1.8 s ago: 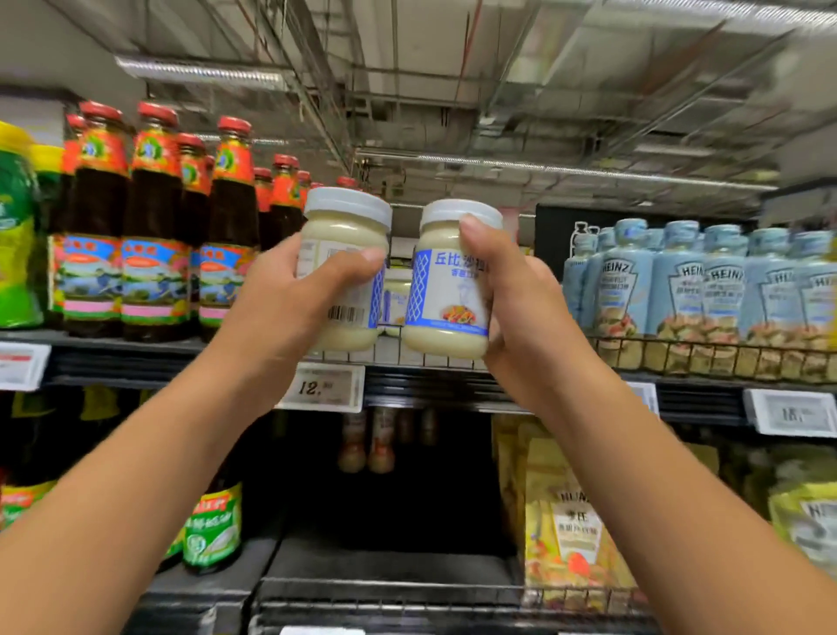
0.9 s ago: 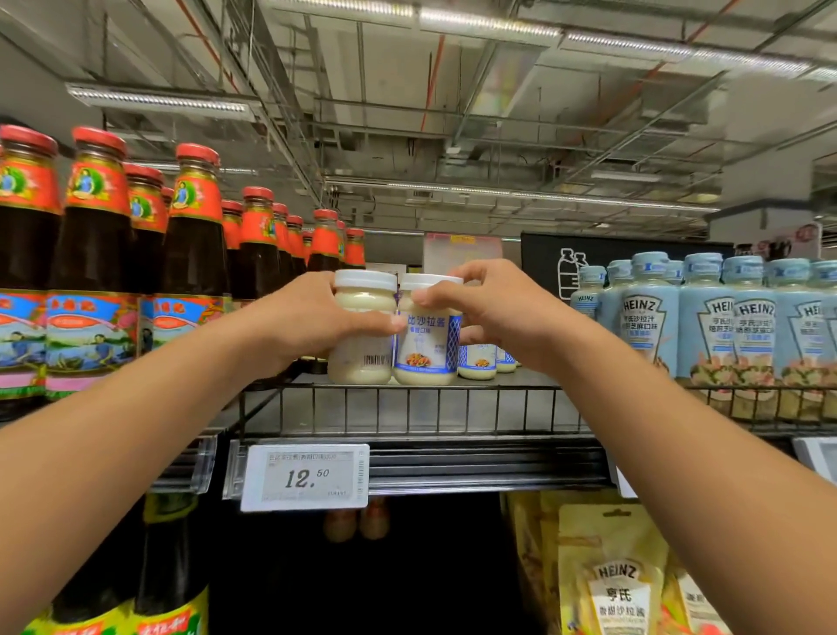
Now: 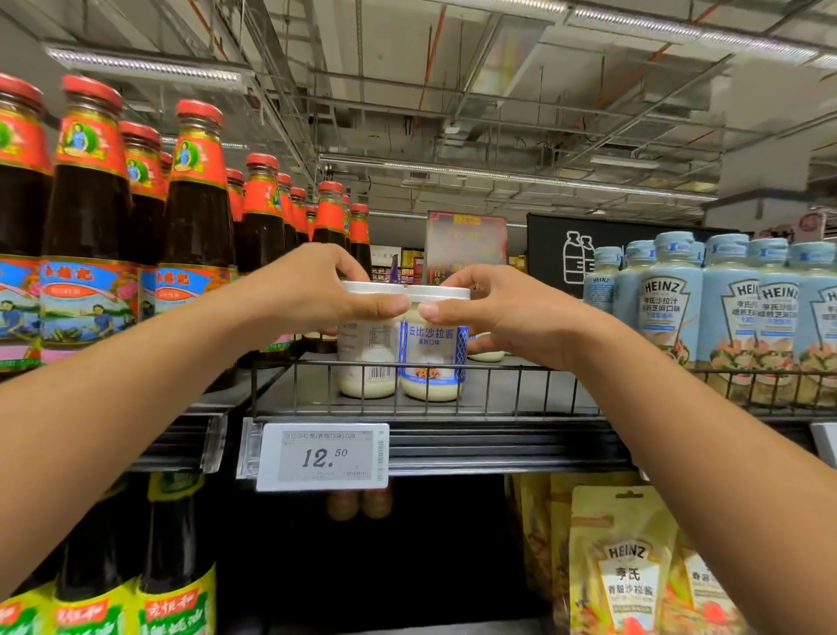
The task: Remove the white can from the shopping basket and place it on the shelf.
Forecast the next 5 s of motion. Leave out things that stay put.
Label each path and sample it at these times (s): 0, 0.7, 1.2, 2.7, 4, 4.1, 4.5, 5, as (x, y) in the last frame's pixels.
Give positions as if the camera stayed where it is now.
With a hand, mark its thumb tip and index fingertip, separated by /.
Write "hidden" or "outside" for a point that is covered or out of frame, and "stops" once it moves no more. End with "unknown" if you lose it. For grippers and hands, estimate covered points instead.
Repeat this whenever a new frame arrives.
white mayonnaise jar with blue label: (370, 340) (370, 341) (371, 341) (467, 332) (456, 332) stops
white mayonnaise jar with blue label: (434, 343) (434, 344) (434, 344) (512, 334) (500, 339) (500, 339) (500, 339) hidden
left hand: (416, 301)/(376, 295) (412, 293)/(386, 293) (400, 309)/(386, 299) (484, 318)/(458, 314) (496, 295)/(484, 272) (504, 298)/(490, 278) (429, 290)/(421, 274) outside
right hand: (420, 312)/(432, 300) (428, 321)/(423, 305) (427, 322)/(433, 299) (514, 321)/(512, 303) (497, 296)/(499, 274) (489, 297)/(494, 280) (402, 288)/(407, 279) outside

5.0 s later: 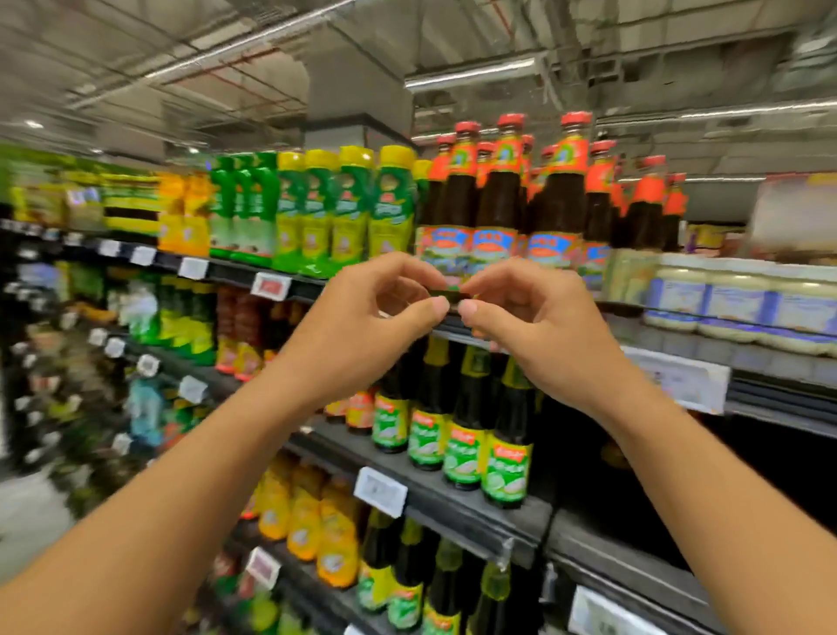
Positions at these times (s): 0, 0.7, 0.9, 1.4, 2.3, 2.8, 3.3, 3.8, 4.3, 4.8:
left hand: (447, 301)/(447, 292) (99, 583)/(104, 563) outside outside outside outside outside outside outside outside
right hand: (458, 305)/(461, 299) (154, 553)/(147, 549) (138, 622)/(131, 617) outside outside outside outside outside outside outside

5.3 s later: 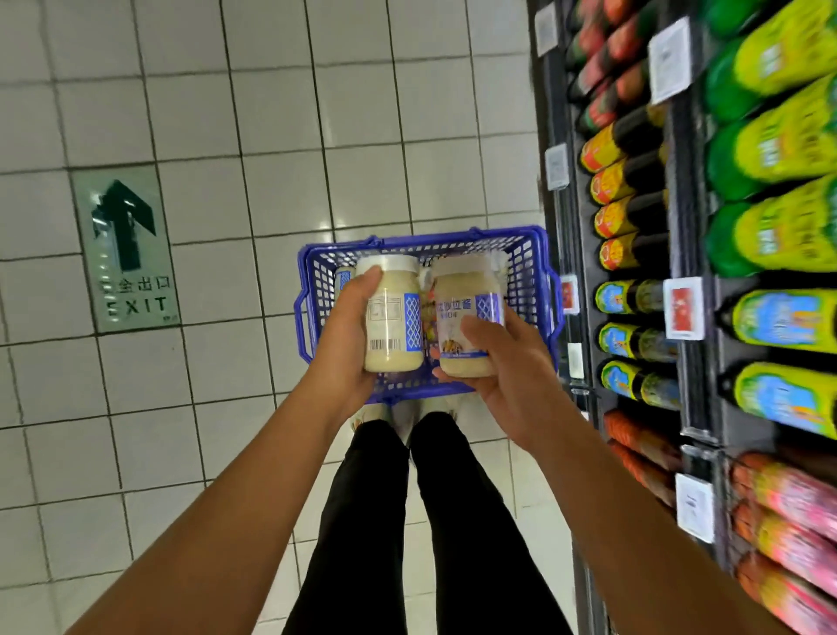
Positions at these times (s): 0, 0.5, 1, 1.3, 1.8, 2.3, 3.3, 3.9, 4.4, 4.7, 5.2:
white mayonnaise jar with blue label: (468, 316) (767, 231) hidden hidden hidden hidden hidden hidden hidden hidden hidden
right hand: (458, 324)/(452, 301) outside/(750, 187) unknown

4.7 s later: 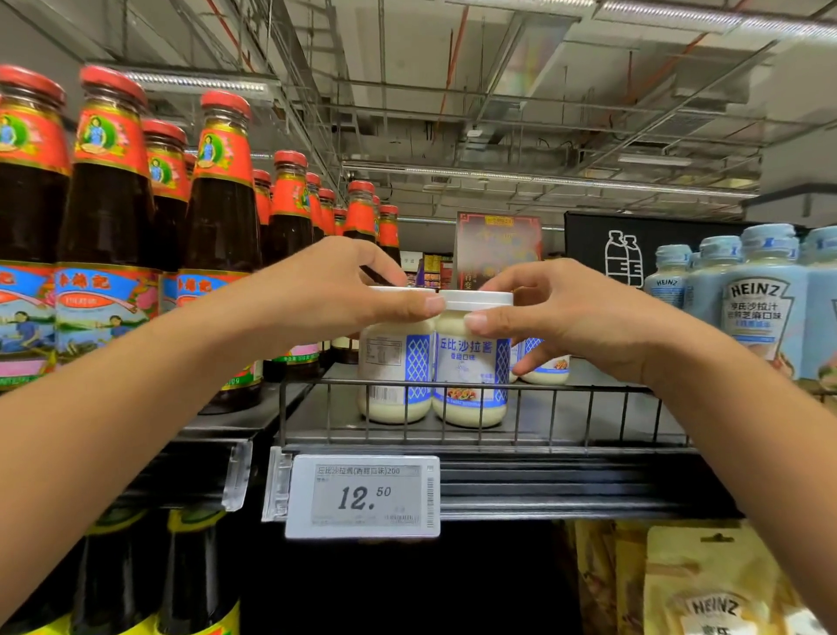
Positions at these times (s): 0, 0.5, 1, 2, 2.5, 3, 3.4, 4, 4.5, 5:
white mayonnaise jar with blue label: (396, 355) (397, 355) (389, 346) (385, 342) (385, 344) (385, 344) (385, 344) hidden hidden hidden
white mayonnaise jar with blue label: (472, 359) (471, 359) (453, 349) (442, 344) (443, 358) (443, 358) (443, 358) hidden hidden hidden
left hand: (455, 300)/(419, 291) (443, 308)/(412, 271) (413, 314)/(409, 305) (401, 309)/(404, 279) (372, 286)/(364, 236) (302, 297)/(296, 263) outside unknown
right hand: (472, 330)/(465, 318) (474, 332)/(468, 320) (450, 326)/(460, 313) (432, 325)/(453, 322) (418, 270)/(436, 261) (360, 282)/(364, 275) (127, 446)/(135, 444) unknown

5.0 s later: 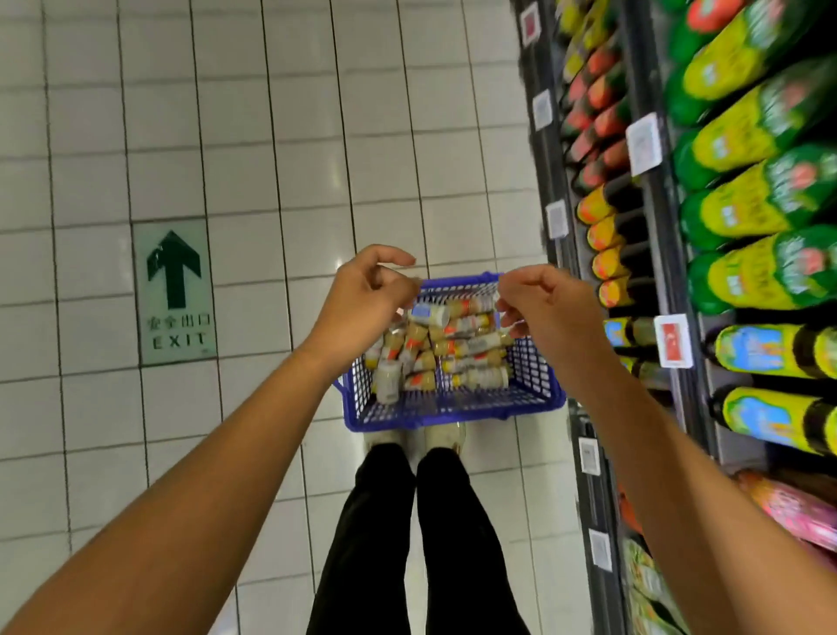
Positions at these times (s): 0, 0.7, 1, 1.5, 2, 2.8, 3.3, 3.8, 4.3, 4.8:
white mayonnaise jar with blue label: (387, 381) (386, 373) (387, 375) (384, 376) (394, 365) (454, 330) (574, 307) hidden hidden hidden
white mayonnaise jar with blue label: (428, 314) (428, 314) (428, 314) (430, 316) (441, 344) (513, 344) (663, 355) hidden hidden hidden
left hand: (411, 281)/(414, 264) (390, 374)/(376, 364) (395, 386)/(377, 371) (399, 377)/(378, 364) (405, 358)/(391, 351) (467, 318)/(458, 312) (593, 265)/(576, 290) unknown
right hand: (503, 286)/(500, 289) (434, 327)/(442, 321) (429, 328)/(440, 307) (427, 329)/(442, 303) (441, 345)/(448, 329) (537, 310)/(492, 316) (712, 307)/(619, 293) unknown

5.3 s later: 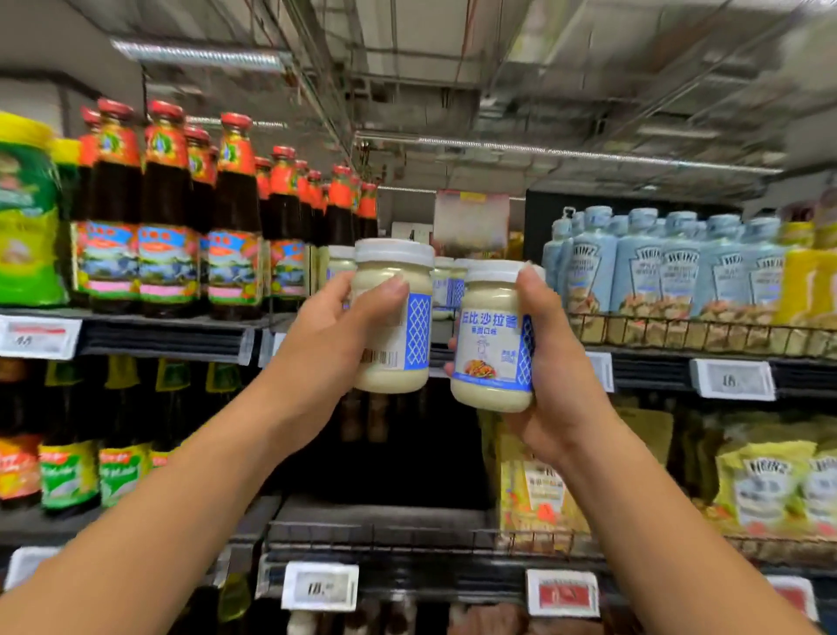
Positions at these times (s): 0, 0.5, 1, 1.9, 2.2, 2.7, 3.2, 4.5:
white mayonnaise jar with blue label: (391, 316) (404, 213) (426, 264) (420, 295) (421, 296) (422, 295) stops
white mayonnaise jar with blue label: (496, 335) (482, 223) (478, 267) (465, 296) stops
left hand: (406, 288)/(413, 283) (432, 196)/(426, 221) (449, 257)/(436, 261) (458, 248)/(416, 258) (453, 253)/(429, 265) (460, 257)/(433, 264) (440, 263)/(442, 261) (439, 259)/(442, 242)
right hand: (520, 283)/(458, 300) (466, 176)/(450, 204) (463, 243)/(464, 253) (455, 251)/(463, 269) (457, 252)/(462, 269) (455, 254)/(460, 265) (461, 260)/(462, 262) (451, 271)/(471, 253)

